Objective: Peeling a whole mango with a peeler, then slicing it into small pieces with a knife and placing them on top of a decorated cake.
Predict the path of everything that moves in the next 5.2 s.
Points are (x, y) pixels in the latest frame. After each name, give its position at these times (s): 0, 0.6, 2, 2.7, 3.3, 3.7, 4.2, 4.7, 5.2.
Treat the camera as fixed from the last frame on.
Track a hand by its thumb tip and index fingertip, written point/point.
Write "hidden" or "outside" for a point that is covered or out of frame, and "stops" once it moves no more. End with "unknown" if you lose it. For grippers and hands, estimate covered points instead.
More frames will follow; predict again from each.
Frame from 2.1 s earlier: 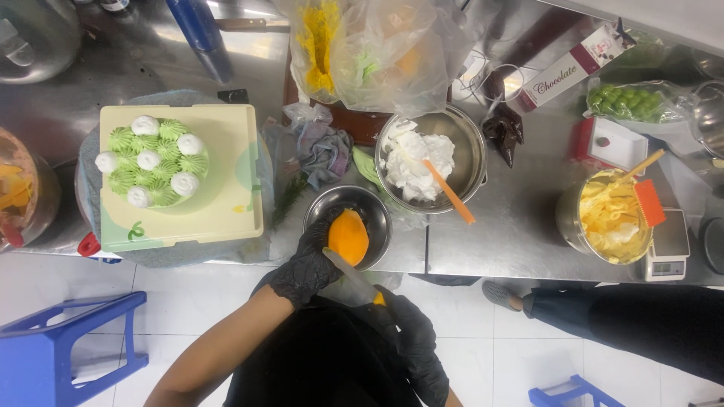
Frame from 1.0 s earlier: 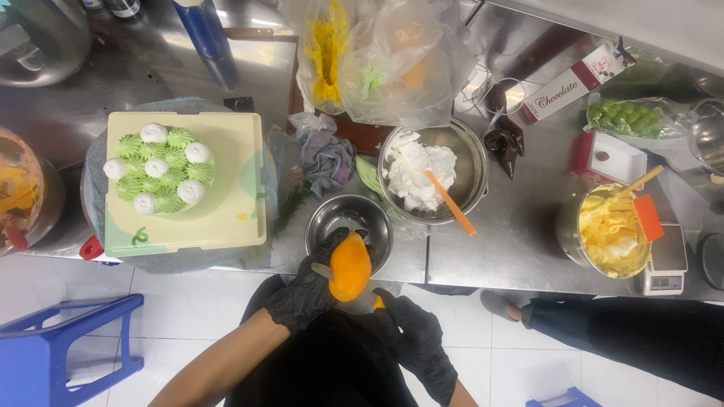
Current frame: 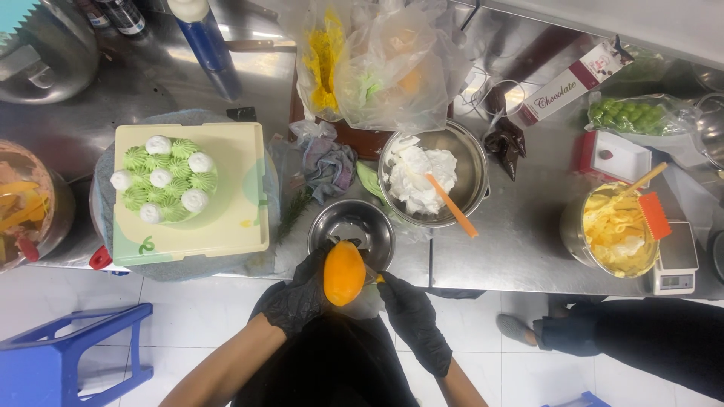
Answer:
peeled mango: (344, 274) (325, 263) (352, 256) (366, 260) (353, 265) (355, 265) (357, 278) (347, 275) (352, 267)
knife with yellow handle: (371, 272) (364, 263) (371, 305) (368, 298) (374, 295) (374, 292) (375, 299) (382, 289) (375, 263)
left hand: (332, 240)/(357, 240) (314, 234)/(324, 234) (356, 226)/(361, 231) (363, 224)/(369, 229) (362, 232)/(372, 238) (357, 226)/(367, 230) (326, 219)/(337, 221) (323, 223)/(334, 223) (345, 230)/(357, 227)
right hand: (381, 288)/(382, 275) (374, 277)/(364, 289) (384, 323)/(386, 297) (381, 314)/(382, 290) (381, 308)/(382, 287) (381, 307)/(384, 283) (377, 310)/(381, 287) (394, 305)/(393, 287) (380, 278)/(382, 263)

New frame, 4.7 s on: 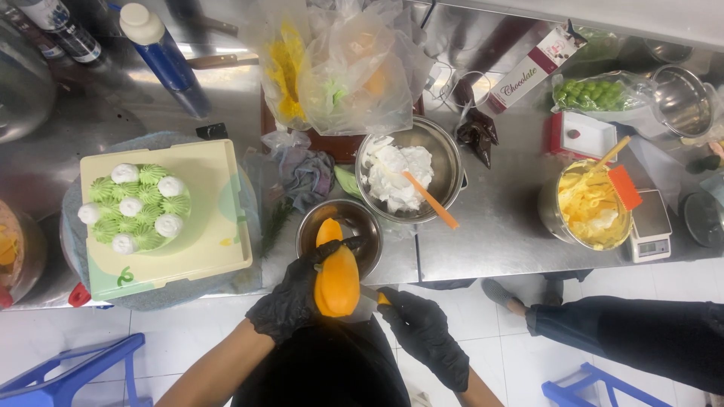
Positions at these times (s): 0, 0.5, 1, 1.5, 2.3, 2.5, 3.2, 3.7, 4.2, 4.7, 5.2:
peeled mango: (337, 283) (340, 275) (335, 266) (319, 266) (333, 247) (327, 248) (350, 262) (335, 267) (343, 277) (346, 281) (334, 274)
knife with yellow handle: (371, 294) (362, 268) (353, 264) (341, 271) (350, 295) (348, 300) (346, 297) (350, 293) (355, 295) (337, 281) (354, 275)
thick mango slice: hidden hidden hidden (339, 250) (354, 246) stops
left hand: (307, 233)/(319, 231) (329, 239)/(341, 234) (325, 239)/(337, 231) (316, 239)/(323, 237) (326, 225)/(335, 222) (321, 221)/(331, 221) (344, 247)/(341, 230) (331, 251)/(339, 237) (334, 257)/(345, 249) (340, 255)/(351, 252) (327, 247)/(338, 244)
right hand: (384, 309)/(382, 291) (368, 283)/(369, 267) (354, 277)/(357, 262) (351, 277)/(342, 286) (366, 315)/(369, 284) (363, 320)/(366, 289) (365, 317)/(362, 287) (369, 309)/(366, 287) (368, 310)/(364, 282) (366, 300)/(362, 278) (369, 292)/(370, 274)

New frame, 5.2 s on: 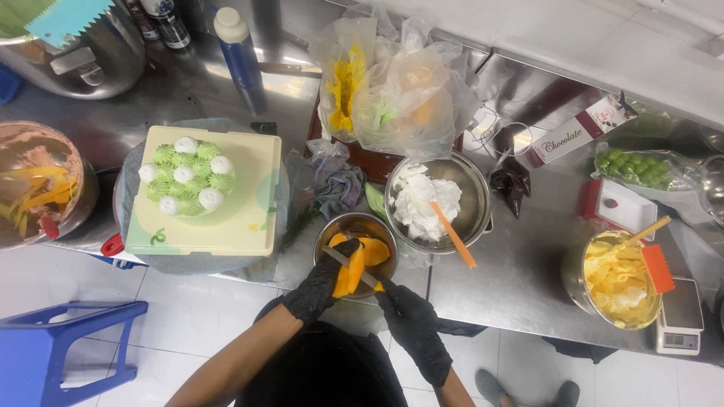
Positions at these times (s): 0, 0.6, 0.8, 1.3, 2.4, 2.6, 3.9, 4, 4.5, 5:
peeled mango: (350, 272) (362, 273) (349, 269) (365, 264) (364, 238) (365, 240) (362, 254) (370, 265) (353, 264) (360, 267)
knife with yellow handle: (368, 278) (363, 258) (372, 263) (378, 245) (369, 284) (372, 287) (368, 284) (358, 277) (368, 284) (353, 272)
left hand: (349, 245)/(359, 246) (357, 248)/(367, 246) (349, 240)/(360, 238) (359, 236)/(369, 239) (360, 220)/(375, 227) (358, 214)/(369, 223) (358, 229)/(365, 230) (363, 240)/(374, 235) (357, 237)/(366, 234) (363, 239)/(367, 239)
right hand: (379, 297)/(383, 281) (380, 280)/(384, 267) (385, 283)/(388, 269) (395, 272)/(387, 269) (379, 312)/(389, 286) (383, 314)/(392, 288) (379, 306)/(386, 279) (374, 302)/(380, 273) (381, 303)/(382, 278) (372, 297)/(375, 275)

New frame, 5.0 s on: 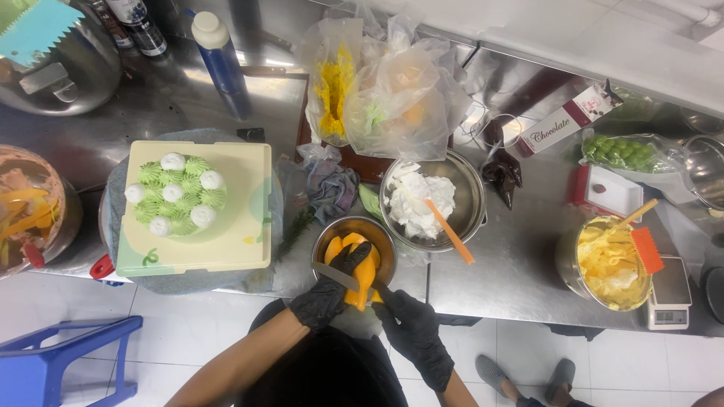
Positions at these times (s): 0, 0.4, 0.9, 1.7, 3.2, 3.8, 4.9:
peeled mango: (362, 278) (359, 276) (349, 274) (362, 276) (392, 315) (453, 366) hidden
knife with yellow handle: (355, 285) (356, 276) (366, 282) (361, 266) (420, 296) (470, 374) (462, 347)
thick mango slice: (373, 257) (373, 257) (373, 257) (373, 257) (373, 257) (373, 257) (376, 228)
left hand: (363, 250)/(365, 248) (360, 242)/(363, 246) (360, 244)/(362, 244) (362, 245)/(368, 247) (393, 293)/(397, 302) (359, 249)/(378, 221) (368, 234)/(375, 217)
right hand: (377, 308)/(378, 286) (374, 299)/(377, 277) (381, 300)/(381, 278) (380, 288)/(383, 270) (399, 314)/(393, 305) (446, 374)/(453, 363) (448, 357)/(447, 344)

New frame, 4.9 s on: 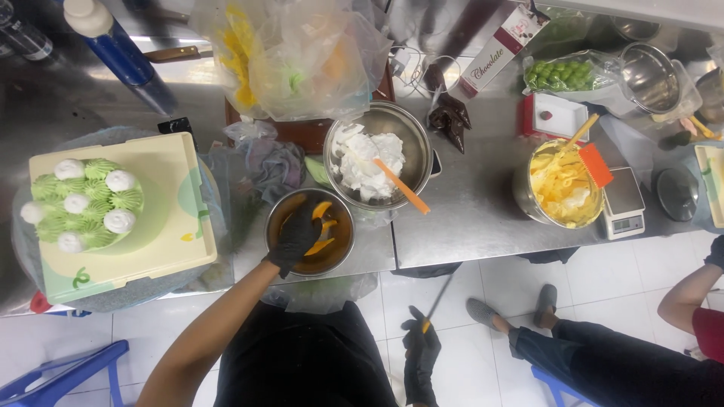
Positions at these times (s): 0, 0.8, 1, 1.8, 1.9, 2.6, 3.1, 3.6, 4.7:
knife with yellow handle: (432, 312) (323, 280) (324, 270) (305, 243) (304, 244) (315, 285) (325, 276) (306, 240) (334, 231)
thick mango slice: (321, 211) (309, 242) (315, 250) (306, 266) (305, 267) (295, 240) (312, 251) (306, 261) (296, 243)
left hand: (319, 219)/(323, 200) (286, 217)/(303, 214) (295, 221)/(313, 222) (293, 238)/(306, 234) (295, 239)/(307, 236) (274, 209)/(285, 206) (299, 218)/(313, 218) (296, 227)/(314, 227) (284, 217)/(297, 210)
right hand: (420, 324)/(419, 312) (329, 304)/(329, 281) (330, 295)/(332, 271) (315, 267)/(327, 236) (314, 268)/(322, 238) (327, 308)/(322, 289) (332, 300)/(330, 278) (331, 281)/(329, 256) (341, 253)/(348, 229)

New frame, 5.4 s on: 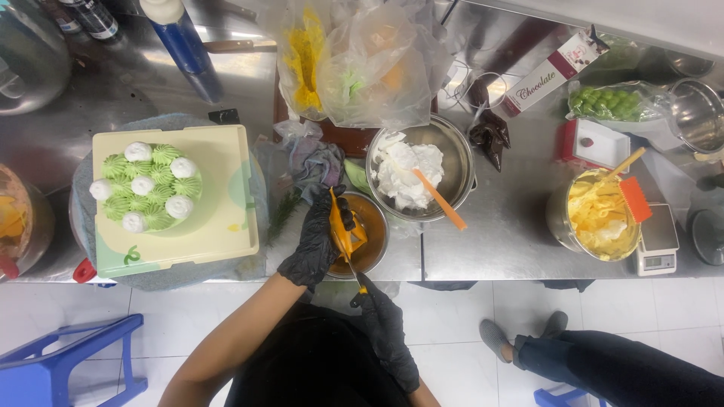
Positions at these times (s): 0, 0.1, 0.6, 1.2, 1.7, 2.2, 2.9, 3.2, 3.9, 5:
knife with yellow handle: (354, 272) (354, 274) (356, 261) (348, 233) (357, 227) (395, 234) (402, 255) (400, 260) (410, 262) (226, 224)
thick mango slice: (338, 225) (339, 226) (352, 248) (351, 248) (356, 218) (355, 234) hidden hidden hidden hidden
thin mango strip: hidden hidden hidden hidden hidden hidden hidden hidden (355, 267) (192, 213)
left hand: (325, 193)/(340, 192) (327, 193)/(341, 192) (345, 208)/(357, 214) (335, 219)/(359, 219) (365, 231)/(367, 231) (357, 253)/(357, 246) (347, 224)/(343, 203) (355, 240)/(354, 236) (369, 249)/(378, 249) (171, 239)/(198, 223)
right hand: (364, 299)/(362, 279) (364, 300)/(363, 280) (363, 288)/(366, 268) (367, 270)/(371, 250) (374, 256)/(377, 230) (402, 261)/(408, 240) (407, 278)/(408, 262) (407, 286)/(406, 269) (418, 279)/(401, 273) (258, 229)/(245, 204)

